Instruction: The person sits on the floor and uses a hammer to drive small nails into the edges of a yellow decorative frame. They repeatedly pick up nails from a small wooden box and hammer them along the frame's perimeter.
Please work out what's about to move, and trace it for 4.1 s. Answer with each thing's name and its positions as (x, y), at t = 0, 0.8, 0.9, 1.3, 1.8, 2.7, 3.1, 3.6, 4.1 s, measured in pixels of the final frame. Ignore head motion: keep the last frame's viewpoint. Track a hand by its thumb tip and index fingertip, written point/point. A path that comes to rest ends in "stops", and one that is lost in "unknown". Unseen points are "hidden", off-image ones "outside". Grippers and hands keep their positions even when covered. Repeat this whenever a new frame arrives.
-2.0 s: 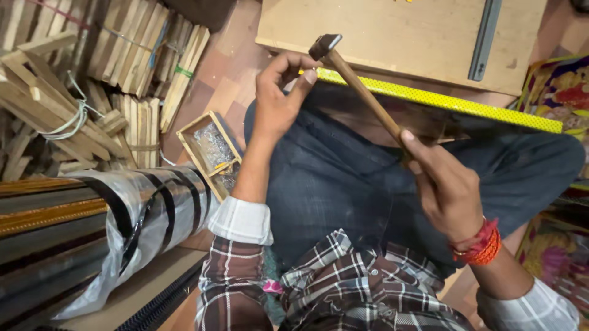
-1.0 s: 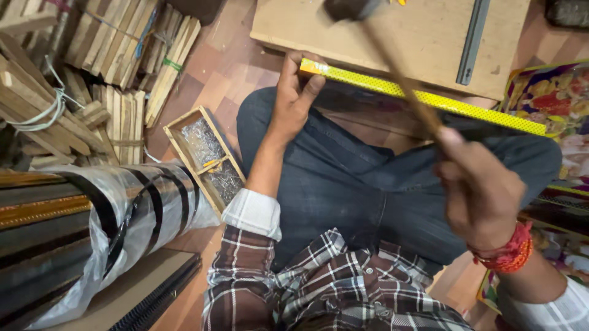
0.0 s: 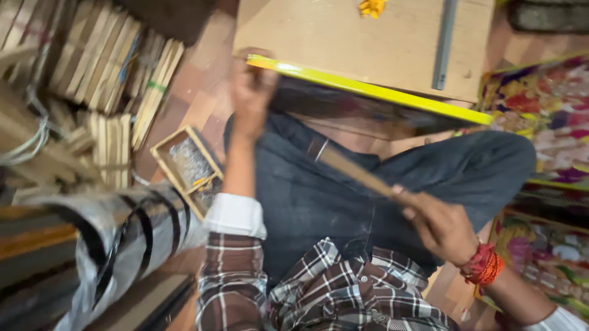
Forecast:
wooden-handled hammer: (364, 177) (382, 216) stops
yellow-edged picture frame: (368, 101) (305, 84) (299, 86) (304, 88) (312, 92) (310, 85) (306, 84) (308, 84) (311, 81)
orange corner piece: hidden hidden hidden (425, 42) (424, 86) (420, 94) (414, 97) (428, 112) (424, 101)
left hand: (272, 73)/(264, 57) (393, 108)/(389, 85) (390, 108)/(387, 84) (414, 98)/(417, 76) (416, 96)/(417, 77) (410, 101)/(420, 86) (392, 100)/(413, 88) (388, 105)/(406, 84) (207, 156)/(202, 150)
right hand: (407, 213)/(399, 190) (377, 18)/(369, 6) (385, 27)/(383, 26) (434, 35)/(438, 27) (431, 101)/(439, 93) (420, 100)/(428, 91) (418, 103)/(427, 97) (437, 121)/(444, 115) (426, 111)/(435, 105)

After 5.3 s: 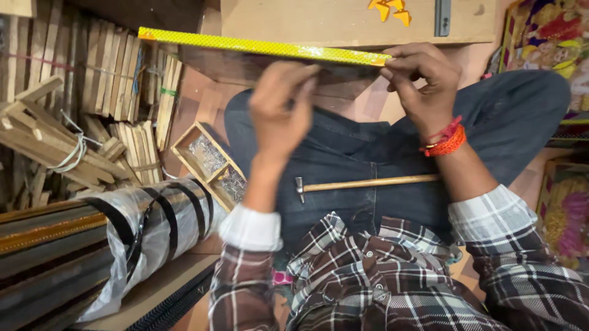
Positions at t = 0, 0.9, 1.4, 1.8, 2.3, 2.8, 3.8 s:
wooden-handled hammer: (366, 183) (404, 190) (430, 108) (431, 102) (469, 94) (433, 91) (452, 96)
yellow-edged picture frame: (262, 61) (295, 45) (285, 56) (282, 58) (275, 57) (280, 52) (280, 57)
orange corner piece: (381, 61) (400, 56) (401, 49) (399, 50) (396, 54) (397, 54) (397, 60)
left hand: (307, 84)/(309, 74) (385, 61)/(389, 52) (389, 56)/(391, 47) (390, 54)/(390, 45) (388, 55)/(386, 47) (384, 62)/(386, 25) (385, 67)/(386, 30)
right hand: (388, 67)/(390, 63) (409, 201)/(396, 180) (439, 159)/(447, 130) (443, 156)/(448, 124) (476, 142)/(480, 112) (462, 150)/(460, 119) (460, 147)/(467, 118)

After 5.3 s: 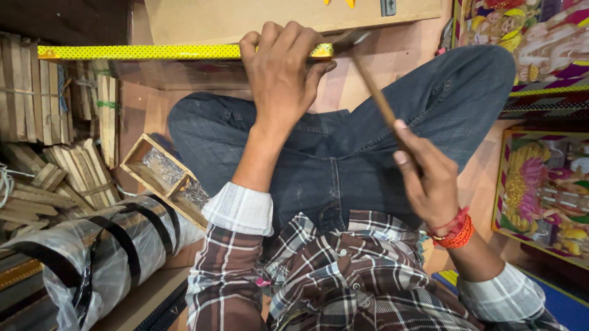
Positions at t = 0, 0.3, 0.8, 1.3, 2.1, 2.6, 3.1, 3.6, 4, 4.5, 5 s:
wooden-handled hammer: (379, 99) (382, 103) (377, 107) (444, 101) (117, 26) outside outside outside outside (117, 15) (249, 106)
yellow-edged picture frame: (189, 63) (188, 63) (182, 70) (169, 83) (326, 91) (312, 78) (312, 82) (309, 79) (311, 70) (314, 78) (307, 74)
orange corner piece: (326, 52) (327, 52) (319, 58) (312, 62) hidden hidden hidden hidden hidden hidden hidden
left hand: (334, 63)/(319, 41) (334, 64)/(319, 43) (328, 69)/(317, 48) (323, 67)/(306, 44) (197, 44)/(200, 38) (158, 161)/(154, 153) (150, 161)/(146, 161) (114, 96)/(109, 73) (146, 76)/(136, 57) (178, 71)/(168, 65) (176, 63)/(173, 53)
right hand: (401, 151)/(404, 123) (398, 163)/(399, 131) (421, 155)/(414, 122) (456, 157)/(475, 111) (197, 75)/(211, 59) (195, 44)/(215, 36) (194, 49)/(213, 39) (189, 63)/(206, 54) (181, 66)/(209, 58) (224, 82)/(201, 12) (365, 151)/(330, 103)

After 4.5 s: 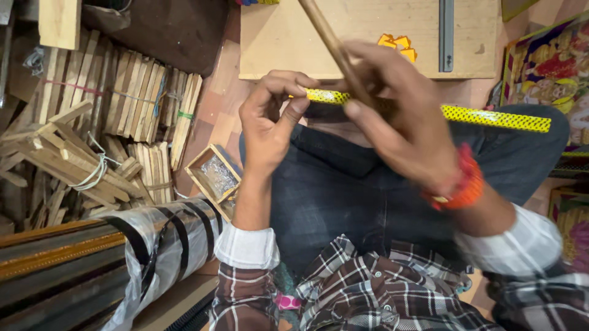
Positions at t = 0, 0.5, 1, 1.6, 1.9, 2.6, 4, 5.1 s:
wooden-handled hammer: (341, 57) (390, 126) (428, 116) (401, 87) (415, 89) (372, 177) (385, 225) (385, 225)
yellow-edged picture frame: (419, 114) (412, 110) (405, 115) (402, 109) (398, 112) (356, 98) (270, 92) (271, 97)
bunch of orange corner pieces: (398, 46) (398, 46) (398, 46) (398, 46) (398, 46) (398, 46) (411, 13) (376, 66)
left hand: (309, 97)/(302, 92) (306, 91)/(303, 84) (306, 91)/(290, 63) (314, 91)/(287, 70) (313, 92)/(285, 72) (270, 79)/(230, 59) (381, 80)/(366, 40) (356, 89)/(358, 77)
right hand: (353, 108)/(354, 59) (447, 181)/(428, 136) (470, 169)/(468, 131) (468, 158)/(455, 117) (470, 161)/(455, 124) (432, 211)/(403, 182) (402, 31)/(417, 3) (379, 77)/(382, 51)

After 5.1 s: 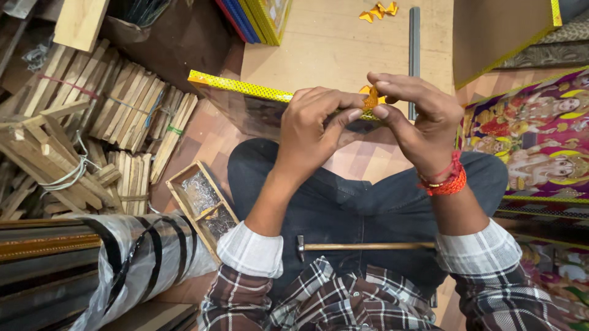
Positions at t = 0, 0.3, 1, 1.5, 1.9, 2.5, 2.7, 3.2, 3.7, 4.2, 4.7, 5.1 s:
yellow-edged picture frame: (283, 110) (283, 110) (280, 113) (282, 109) (282, 110) (280, 110) (283, 109) (282, 105) (288, 98) stops
orange corner piece: hidden hidden hidden (355, 95) (360, 92) (358, 96) (361, 102) (363, 99) (378, 101) (379, 94) (376, 96) (375, 101)
left hand: (356, 112)/(358, 103) (358, 110)/(357, 104) (354, 109)/(352, 105) (344, 93)/(343, 90) (350, 101)/(350, 86) (345, 106)/(354, 85) (345, 109)/(359, 87) (346, 104)/(358, 84) (280, 106)/(278, 90) (210, 190)/(210, 185) (206, 188)/(204, 186) (226, 148)/(222, 138)
right hand: (374, 106)/(379, 85) (372, 108)/(379, 86) (374, 105)/(379, 82) (398, 70)/(400, 57) (364, 95)/(371, 83) (366, 103)/(375, 87) (363, 107)/(370, 95) (371, 104)/(380, 97) (382, 107)/(388, 101) (383, 101)/(390, 98) (382, 101)/(386, 98) (378, 107)/(385, 105)

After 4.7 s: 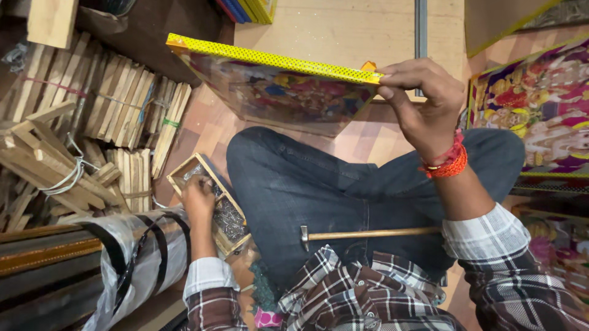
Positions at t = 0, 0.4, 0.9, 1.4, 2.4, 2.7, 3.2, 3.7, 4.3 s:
wooden-handled hammer: (371, 234) (371, 234) (371, 234) (371, 234) (431, 138) (429, 136) (542, 118) (450, 123) (456, 117)
yellow-edged picture frame: (276, 85) (276, 85) (281, 79) (295, 77) (294, 85) (291, 86) (288, 88) (283, 88) (279, 89)
orange corner piece: (375, 79) (374, 84) (376, 96) (386, 93) (389, 98) (391, 100) (387, 97) stops
left hand: (207, 181)/(206, 179) (220, 143)/(215, 133) (371, 96)/(371, 86) (378, 94)/(381, 86) (385, 100)/(382, 90) (379, 101)/(376, 91) (372, 103)/(374, 65) (372, 103)/(370, 65) (373, 103)/(374, 68)
right hand: (382, 84)/(386, 80) (378, 91)/(385, 88) (375, 105)/(387, 97) (391, 108)/(400, 96) (486, 190)/(484, 158) (478, 192)/(473, 162) (525, 174)/(538, 140) (509, 182)/(489, 143) (498, 172)/(492, 136)

